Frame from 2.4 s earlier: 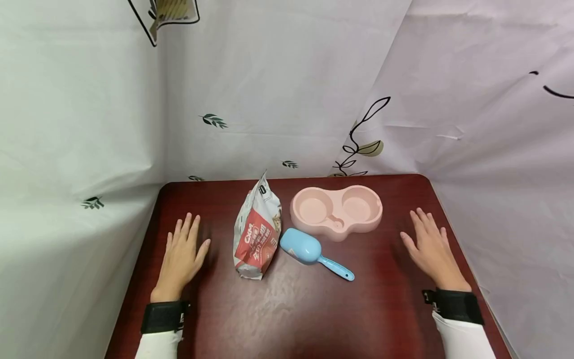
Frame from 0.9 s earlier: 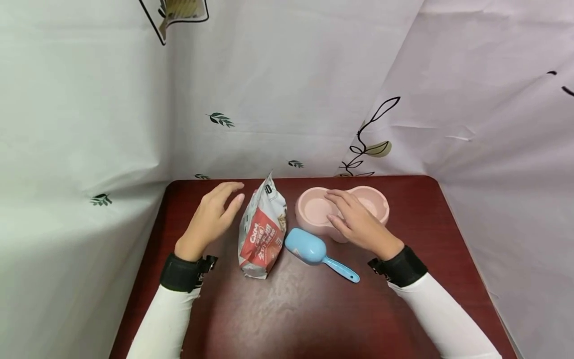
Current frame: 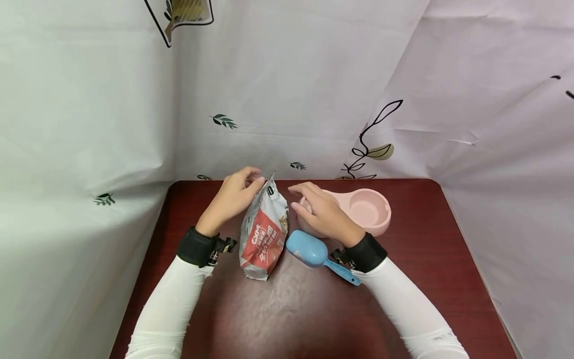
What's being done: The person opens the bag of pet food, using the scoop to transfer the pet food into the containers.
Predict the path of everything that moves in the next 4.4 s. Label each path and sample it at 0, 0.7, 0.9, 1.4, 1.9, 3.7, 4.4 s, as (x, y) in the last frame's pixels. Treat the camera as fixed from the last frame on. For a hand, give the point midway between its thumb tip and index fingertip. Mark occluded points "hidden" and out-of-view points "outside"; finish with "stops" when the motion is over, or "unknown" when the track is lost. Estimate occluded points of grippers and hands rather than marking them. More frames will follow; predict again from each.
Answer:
right hand: (292, 197) (277, 188) (274, 187) stops

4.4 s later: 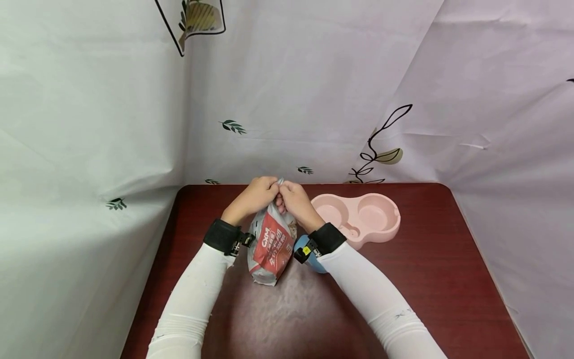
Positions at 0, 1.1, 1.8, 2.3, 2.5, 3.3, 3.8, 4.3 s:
right hand: (279, 191) (284, 195) (280, 199) (281, 199) (281, 201) (287, 207) stops

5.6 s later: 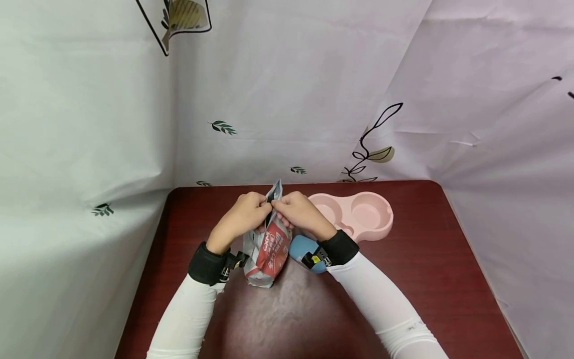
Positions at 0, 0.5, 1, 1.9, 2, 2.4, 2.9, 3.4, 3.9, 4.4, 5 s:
red and white pet food bag: (267, 239) (267, 239) (268, 239) (271, 238) (271, 237) (271, 237) (273, 237) (264, 225) (257, 208) (262, 211) (261, 212)
left hand: (267, 212) (264, 211) (255, 211) (242, 210) (241, 211) (242, 212) (257, 201) (253, 186) (254, 176) (265, 185) (261, 194)
right hand: (276, 212) (284, 213) (293, 214) (311, 214) (314, 214) (314, 212) (303, 215) (295, 224) (282, 211) (286, 222) (299, 238)

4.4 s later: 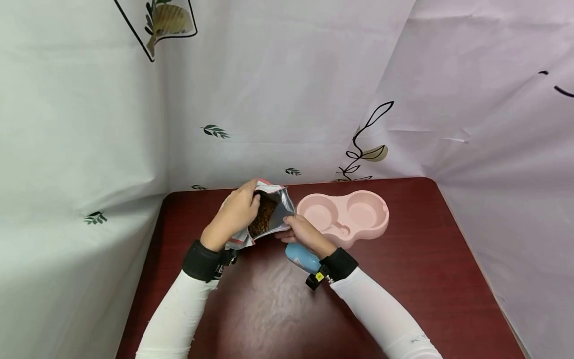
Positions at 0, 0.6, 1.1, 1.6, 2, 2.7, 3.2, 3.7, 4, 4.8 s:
left hand: (259, 187) (254, 196) (243, 193) (258, 194) (265, 194) (259, 189) (261, 190) (259, 189) stops
right hand: (281, 224) (295, 239) (299, 243) (296, 242) (294, 239) (332, 240) (347, 249) (346, 257) (340, 265) (335, 275)

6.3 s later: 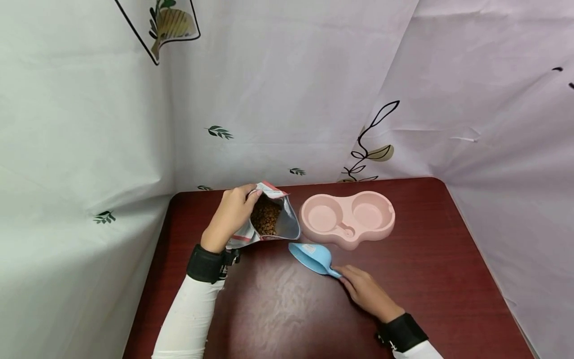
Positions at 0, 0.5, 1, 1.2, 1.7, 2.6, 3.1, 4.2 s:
blue plastic scoop: (321, 263) (323, 261) (325, 260) (327, 259) (325, 261) (325, 260) (335, 242) (330, 237)
right hand: (338, 277) (339, 273) (341, 273) (342, 273) (346, 274) (337, 283) (347, 265) (351, 257)

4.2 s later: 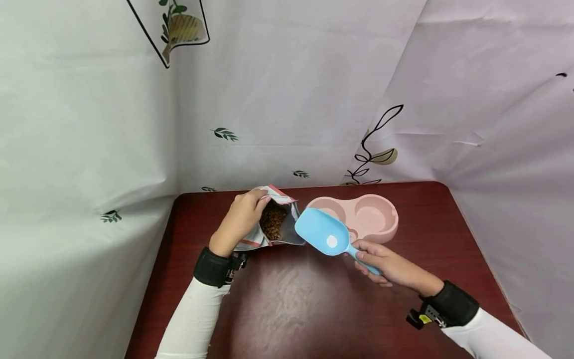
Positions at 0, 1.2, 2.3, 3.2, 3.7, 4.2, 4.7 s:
blue plastic scoop: (334, 238) (317, 237) (302, 233) (295, 234) (293, 234) (290, 235) (286, 236)
left hand: (270, 195) (276, 200) (278, 202) (279, 205) stops
right hand: (355, 258) (337, 249) (317, 238) (306, 239) (303, 239) (299, 241) (293, 243)

